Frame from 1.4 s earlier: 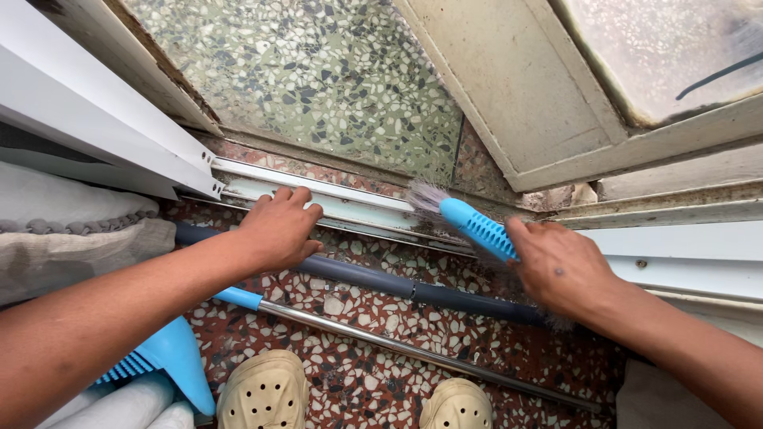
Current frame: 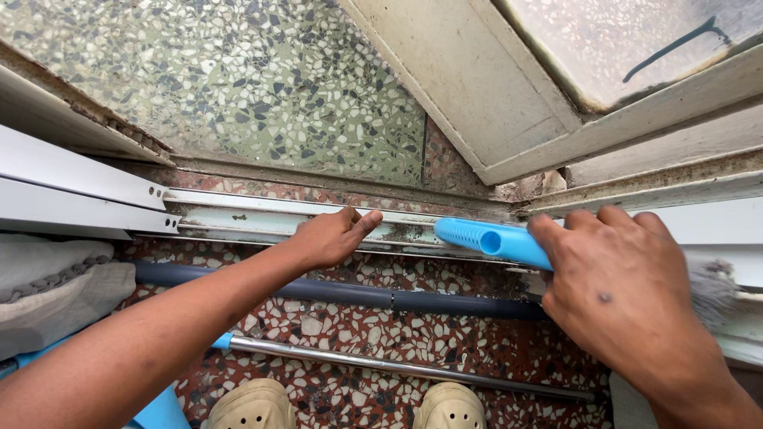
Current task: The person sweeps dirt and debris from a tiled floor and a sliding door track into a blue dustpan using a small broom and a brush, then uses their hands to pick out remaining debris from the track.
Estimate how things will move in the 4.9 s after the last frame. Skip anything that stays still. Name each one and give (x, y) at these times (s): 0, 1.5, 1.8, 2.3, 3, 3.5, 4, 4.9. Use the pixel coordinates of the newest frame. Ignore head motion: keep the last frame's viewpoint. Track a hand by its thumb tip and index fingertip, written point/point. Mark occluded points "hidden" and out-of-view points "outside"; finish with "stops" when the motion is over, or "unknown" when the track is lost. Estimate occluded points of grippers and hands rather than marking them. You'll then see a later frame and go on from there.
blue broom head with grey bristles: (525, 248) (464, 267) (467, 288) (462, 308) (470, 267) (454, 252) (476, 235) (480, 234)
left hand: (378, 216)/(354, 225) (379, 182)/(375, 212) (363, 192)/(362, 223) (346, 279)/(324, 299) (379, 195)/(365, 215) (356, 180)/(364, 215) (377, 254)/(395, 216) (379, 235)/(393, 226)
right hand: (567, 277)/(550, 247) (469, 298)/(471, 260) (480, 312)/(474, 280) (495, 328)/(467, 298) (516, 295)/(485, 254) (480, 275)/(457, 244) (505, 260)/(487, 223) (522, 262)/(499, 228)

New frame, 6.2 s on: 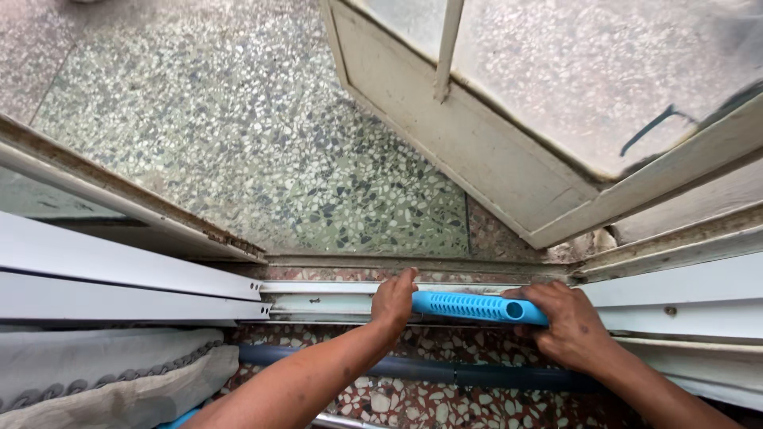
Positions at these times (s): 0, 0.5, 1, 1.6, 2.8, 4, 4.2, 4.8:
blue broom head with grey bristles: (501, 310) (522, 326) outside (551, 339) (482, 334) (489, 320) (564, 310) (578, 308)
left hand: (411, 272)/(414, 288) (411, 265)/(415, 293) (419, 380)/(413, 419) (420, 296)/(408, 317) (386, 274)/(385, 305) (363, 259)/(372, 289) (374, 258)/(381, 287) (446, 257)/(443, 286)
right hand: (522, 328)/(503, 295) (544, 353)/(525, 310) outside/(539, 417) (602, 379)/(564, 329) (506, 369)/(487, 331) (529, 346)/(514, 322) (576, 342)/(582, 293) (627, 316)/(583, 282)

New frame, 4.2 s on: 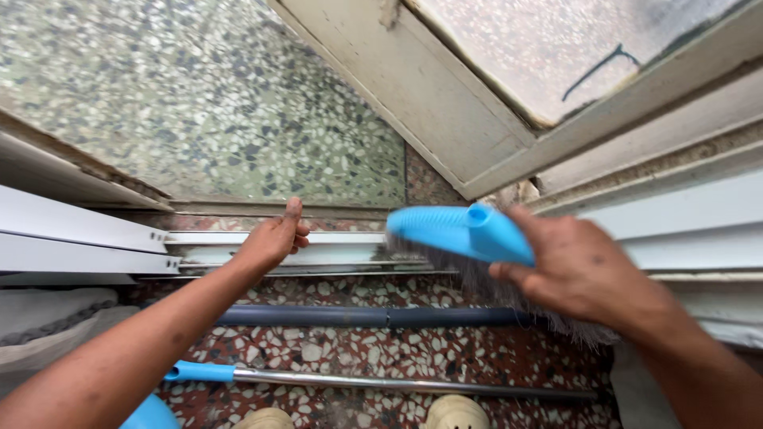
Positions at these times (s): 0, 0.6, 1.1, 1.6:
blue broom head with grey bristles: (483, 238) (496, 233) (476, 255) (458, 271)
left hand: (295, 200)/(304, 234) (372, 196)/(368, 229) (353, 235)/(336, 272) (373, 261)/(349, 263)
right hand: (492, 265)/(498, 222) (537, 236)/(501, 210) (513, 263)/(475, 232) (506, 277)/(488, 270)

